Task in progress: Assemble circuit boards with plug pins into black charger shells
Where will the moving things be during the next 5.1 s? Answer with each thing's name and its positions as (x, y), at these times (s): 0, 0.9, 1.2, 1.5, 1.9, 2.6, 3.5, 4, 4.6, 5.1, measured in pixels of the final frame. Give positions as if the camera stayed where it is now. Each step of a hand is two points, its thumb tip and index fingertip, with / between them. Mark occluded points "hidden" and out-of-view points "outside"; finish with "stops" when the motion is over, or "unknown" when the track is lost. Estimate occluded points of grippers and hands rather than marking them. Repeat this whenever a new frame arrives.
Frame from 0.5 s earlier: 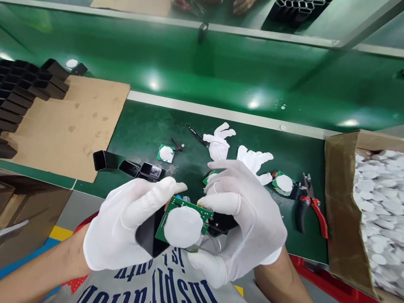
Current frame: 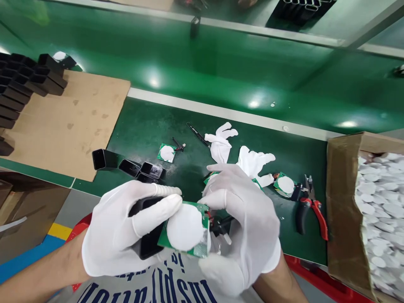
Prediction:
black charger shell: (149, 227) (157, 235) (172, 226) (188, 220) (176, 225) (179, 219) (174, 210) (175, 220) stops
green circuit board with white pad and plug: (186, 227) (233, 200) (241, 195) (249, 190) stops
green circuit board with white pad and plug: (210, 179) (210, 179) (212, 195) (201, 240) (178, 252) (192, 248) (156, 249) (131, 249) (144, 243) (142, 238)
left hand: (166, 227)/(184, 196) (172, 263)/(173, 206) (189, 239)/(186, 213) (216, 239)/(200, 205) (196, 223)/(185, 210) (208, 245)/(191, 203) (199, 229)/(189, 201) (202, 237)/(190, 206) stops
right hand: (195, 226)/(204, 214) (219, 186)/(229, 179) (219, 189)/(215, 179) (214, 217)/(204, 211) (206, 230)/(206, 208) (217, 236)/(216, 200) unknown

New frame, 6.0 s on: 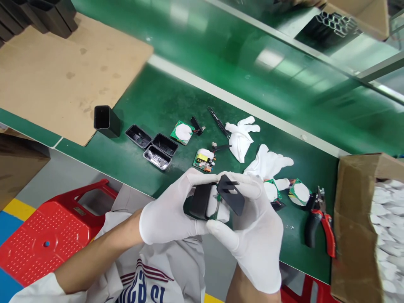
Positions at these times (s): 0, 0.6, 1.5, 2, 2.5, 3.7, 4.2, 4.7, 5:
black charger shell: (198, 202) (196, 206) (198, 197) (198, 189) (41, 124) (58, 107) (67, 105) (62, 104) (48, 100)
green circuit board with white pad and plug: (216, 205) (211, 209) (211, 201) hidden hidden (57, 100) (66, 100) (63, 99) (62, 96)
left hand: (221, 232)/(220, 184) (217, 232)/(218, 190) (217, 217)/(214, 181) (205, 204)/(196, 151) (43, 140)/outside (19, 74)/(46, 96) (43, 77)/(61, 102) (43, 76)/(61, 105) (3, 64)/(62, 93)
right hand: (200, 214)/(222, 182) (202, 212)/(217, 188) (200, 213)/(197, 209) (215, 181)/(197, 165) (65, 115)/(67, 115) (61, 108)/(51, 92) (67, 111)/(61, 92) (60, 108)/(51, 94) (50, 100)/(57, 92)

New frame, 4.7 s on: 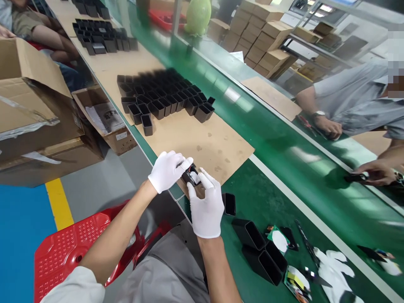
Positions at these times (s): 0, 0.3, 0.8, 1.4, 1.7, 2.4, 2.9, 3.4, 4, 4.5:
black charger shell: (192, 178) (190, 177) (219, 183) (204, 182) (201, 180) (239, 196) outside outside outside outside
green circuit board with white pad and plug: (194, 176) (197, 176) (201, 176) (206, 176) (203, 176) (241, 248) outside outside outside outside
left hand: (192, 158)/(183, 172) (184, 151)/(188, 165) (182, 149)/(189, 164) (186, 154)/(187, 165) (183, 151)/(188, 163) (184, 154)/(186, 164) outside outside outside outside
right hand: (191, 182)/(192, 172) (195, 181)/(196, 173) (220, 182)/(209, 174) (206, 185)/(205, 177) (205, 183)/(204, 175) (225, 201)/(216, 188) outside outside outside outside

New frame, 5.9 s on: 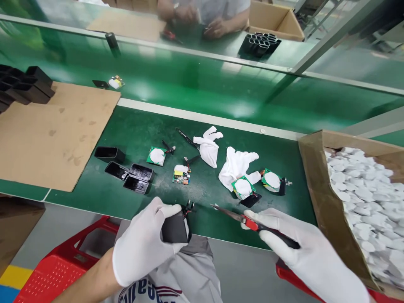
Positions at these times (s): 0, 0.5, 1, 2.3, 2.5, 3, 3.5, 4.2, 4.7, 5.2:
black charger shell: (175, 228) (182, 217) (180, 209) (181, 205) (178, 206) (183, 207) (183, 207) (180, 202) (172, 210) (180, 212)
green circuit board with white pad and plug: (187, 226) (194, 215) (193, 205) hidden hidden hidden hidden hidden (189, 211) (194, 212)
red and black pliers: (251, 224) (234, 229) (229, 218) (249, 237) (248, 244) (248, 252) (235, 241) (246, 226) (237, 235) (232, 232)
left hand: (171, 226)/(177, 205) (177, 221)/(188, 197) (175, 210)/(187, 192) (180, 208)/(185, 189) (179, 208)/(185, 190) (230, 249)/(212, 237) (220, 235)/(211, 234) (181, 210)/(188, 188) (175, 209)/(186, 189) (172, 210)/(194, 197)
right hand: (259, 227)/(248, 220) (237, 233)/(229, 224) (229, 229)/(247, 240) (236, 231)/(246, 248) (238, 237)/(250, 267) (262, 232)/(233, 251) (242, 227)/(240, 254) (230, 220)/(226, 217) (222, 229)/(231, 236) (215, 230)/(228, 222)

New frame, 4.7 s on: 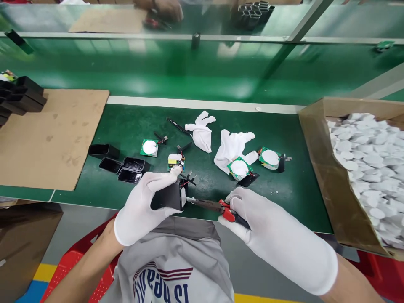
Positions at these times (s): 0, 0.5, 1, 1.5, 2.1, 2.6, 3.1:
black charger shell: (167, 197) (175, 198) (194, 212) (159, 201) (200, 201) (202, 202) (203, 203)
green circuit board with white pad and plug: (183, 196) (187, 196) (209, 211) (262, 184) (260, 138) (264, 141) (264, 141)
red and black pliers: (226, 210) (221, 208) (242, 222) (329, 209) (298, 152) (320, 162) hidden
left hand: (171, 197)/(176, 174) (168, 198)/(185, 181) (188, 212)/(202, 191) (168, 200)/(175, 180) (200, 209)/(201, 186) (201, 213)/(203, 189) (202, 212)/(203, 189)
right hand: (219, 211)/(229, 217) (213, 213)/(225, 203) (227, 225)/(247, 221) (293, 200)/(303, 207) (287, 152)/(304, 163) (289, 145)/(313, 152) unknown

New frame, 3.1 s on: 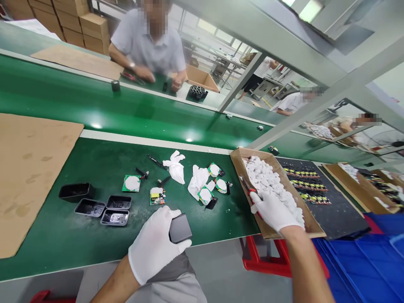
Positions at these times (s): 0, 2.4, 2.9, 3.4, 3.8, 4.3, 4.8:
black charger shell: (181, 228) hidden hidden (172, 222) (169, 223) (163, 221) (164, 226)
green circuit board with white pad and plug: (222, 185) hidden hidden (211, 213) (202, 209) (188, 218) (174, 221)

